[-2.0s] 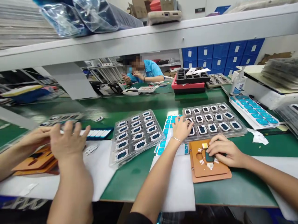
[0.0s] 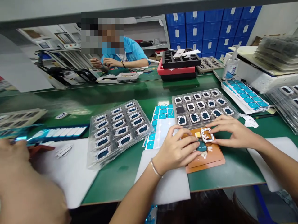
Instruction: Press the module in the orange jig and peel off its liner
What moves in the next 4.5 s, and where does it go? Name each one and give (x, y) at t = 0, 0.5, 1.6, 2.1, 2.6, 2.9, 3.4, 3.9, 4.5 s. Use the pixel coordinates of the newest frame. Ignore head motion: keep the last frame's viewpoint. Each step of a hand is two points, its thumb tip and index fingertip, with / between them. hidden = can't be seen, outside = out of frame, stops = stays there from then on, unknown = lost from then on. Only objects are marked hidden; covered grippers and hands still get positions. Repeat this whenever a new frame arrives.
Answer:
white plastic module frame: (207, 135) (201, 143) (201, 143) (201, 144) (201, 143) (201, 144) (204, 147) (211, 154) (208, 157)
teal adhesive film liner: (202, 147) (201, 145) (201, 144) (201, 144) (201, 144) (201, 144) (203, 147) (210, 154) (207, 157)
left hand: (201, 151)/(201, 146) (203, 154)/(197, 137) (203, 155)/(198, 137) (203, 154)/(198, 138) (203, 154)/(198, 139) (204, 155)/(197, 139) (211, 165)/(206, 135) (209, 163)/(206, 152) (206, 167)/(202, 164)
right hand: (213, 140)/(208, 136) (207, 147)/(203, 145) (205, 150)/(203, 146) (205, 149)/(202, 144) (204, 150)/(204, 146) (204, 150)/(204, 147) (205, 157)/(203, 140) (211, 169)/(206, 144) (209, 173)/(203, 147)

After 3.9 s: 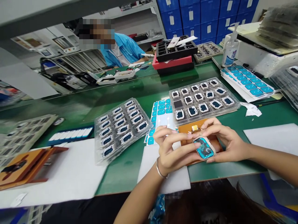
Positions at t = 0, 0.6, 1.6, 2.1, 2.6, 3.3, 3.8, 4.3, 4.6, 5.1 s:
white plastic module frame: (205, 147) (204, 151) (209, 145) (201, 138) (198, 144) (198, 145) (197, 146) stops
teal adhesive film liner: (203, 148) (202, 151) (208, 145) (200, 139) (198, 144) (201, 141) (200, 143) stops
left hand: (203, 156)/(200, 145) (202, 160)/(198, 157) (209, 161)/(208, 134) (196, 146)/(199, 132) (193, 150)/(195, 137) (198, 151)/(200, 137) (197, 150)/(200, 137) (197, 150)/(201, 137) stops
right hand: (206, 162)/(200, 138) (204, 166)/(197, 141) (205, 144)/(210, 141) (210, 144)/(204, 136) (208, 149)/(203, 136) (202, 154)/(204, 147) (204, 147)/(204, 148) (204, 146)/(206, 149) stops

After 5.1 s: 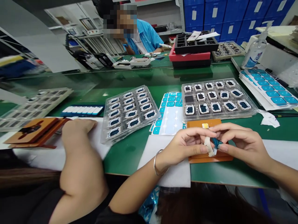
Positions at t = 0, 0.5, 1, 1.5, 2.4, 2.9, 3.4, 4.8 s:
white plastic module frame: (210, 147) (210, 144) (210, 145) (210, 145) (211, 144) (211, 143) (211, 138) (209, 128)
teal adhesive film liner: (216, 144) (216, 141) (216, 141) (214, 141) (217, 140) (217, 139) (220, 129) (289, 87)
left hand: (213, 152)/(215, 136) (213, 149)/(208, 136) (212, 151)/(207, 138) (213, 149)/(209, 137) (214, 147)/(210, 136) (213, 145)/(210, 136) (210, 140)/(207, 132) (203, 131)/(202, 121)
right hand: (217, 147)/(220, 150) (218, 145)/(221, 150) (218, 146)/(222, 150) (225, 147)/(214, 148) (220, 142)/(224, 146) (220, 141)/(226, 143) (228, 129)/(234, 129) (290, 79)/outside

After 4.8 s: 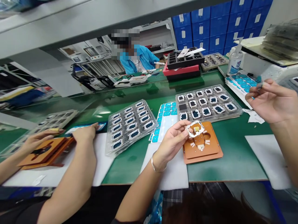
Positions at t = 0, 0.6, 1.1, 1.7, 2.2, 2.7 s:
white plastic module frame: (196, 129) (195, 128) (191, 130) (198, 136) (196, 137) (194, 126)
teal adhesive film liner: (257, 88) (252, 92) (248, 96) (203, 147) (216, 127) (205, 136)
left hand: (190, 132)/(190, 124) (189, 130)/(190, 122) (187, 130)/(189, 123) (195, 137)/(198, 131) (196, 137)/(199, 132) (193, 137)/(197, 128)
right hand: (256, 82)/(269, 85) (288, 77)/outside (251, 94)/(252, 78) (205, 141)/(205, 141) (218, 125)/(218, 127) (210, 134)/(209, 135)

